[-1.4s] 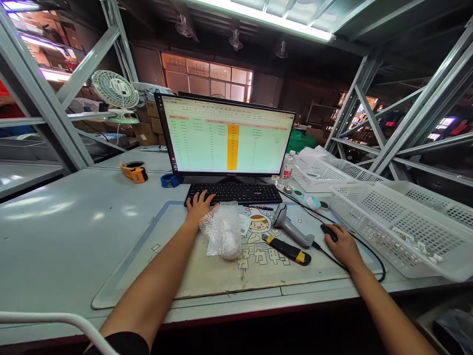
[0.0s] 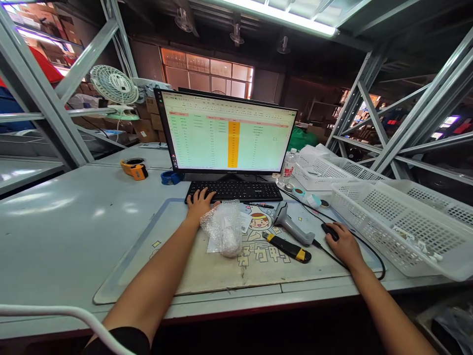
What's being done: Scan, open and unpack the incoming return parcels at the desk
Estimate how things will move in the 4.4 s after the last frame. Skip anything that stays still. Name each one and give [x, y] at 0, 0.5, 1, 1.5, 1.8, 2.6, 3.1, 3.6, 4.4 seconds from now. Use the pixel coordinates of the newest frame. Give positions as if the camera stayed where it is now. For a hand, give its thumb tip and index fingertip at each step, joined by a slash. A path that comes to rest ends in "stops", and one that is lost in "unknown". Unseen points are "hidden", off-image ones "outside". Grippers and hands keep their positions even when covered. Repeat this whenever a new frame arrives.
clear bubble-wrap parcel with white label: [225, 228] [225, 228] [225, 228] [225, 228] [225, 228] [212, 240] [209, 248] [206, 239] [217, 236]
gray barcode scanner: [292, 226] [292, 226] [292, 226] [292, 226] [292, 226] [290, 222] [286, 218] [261, 219] [299, 228]
left hand: [216, 201]/[214, 192] [215, 183]/[214, 179] [275, 203]/[270, 193] [274, 198]/[269, 190] [259, 220]/[254, 208] [194, 263]/[197, 234] [239, 237]/[246, 226] [233, 235]/[239, 226] [238, 230]/[237, 218]
right hand: [328, 232]/[325, 224] [328, 234]/[324, 225] [327, 234]/[323, 225] [322, 233]/[318, 225] [322, 232]/[319, 225] [295, 230]/[295, 219] [286, 227]/[290, 221] [258, 233]/[264, 232] [320, 226]/[322, 217]

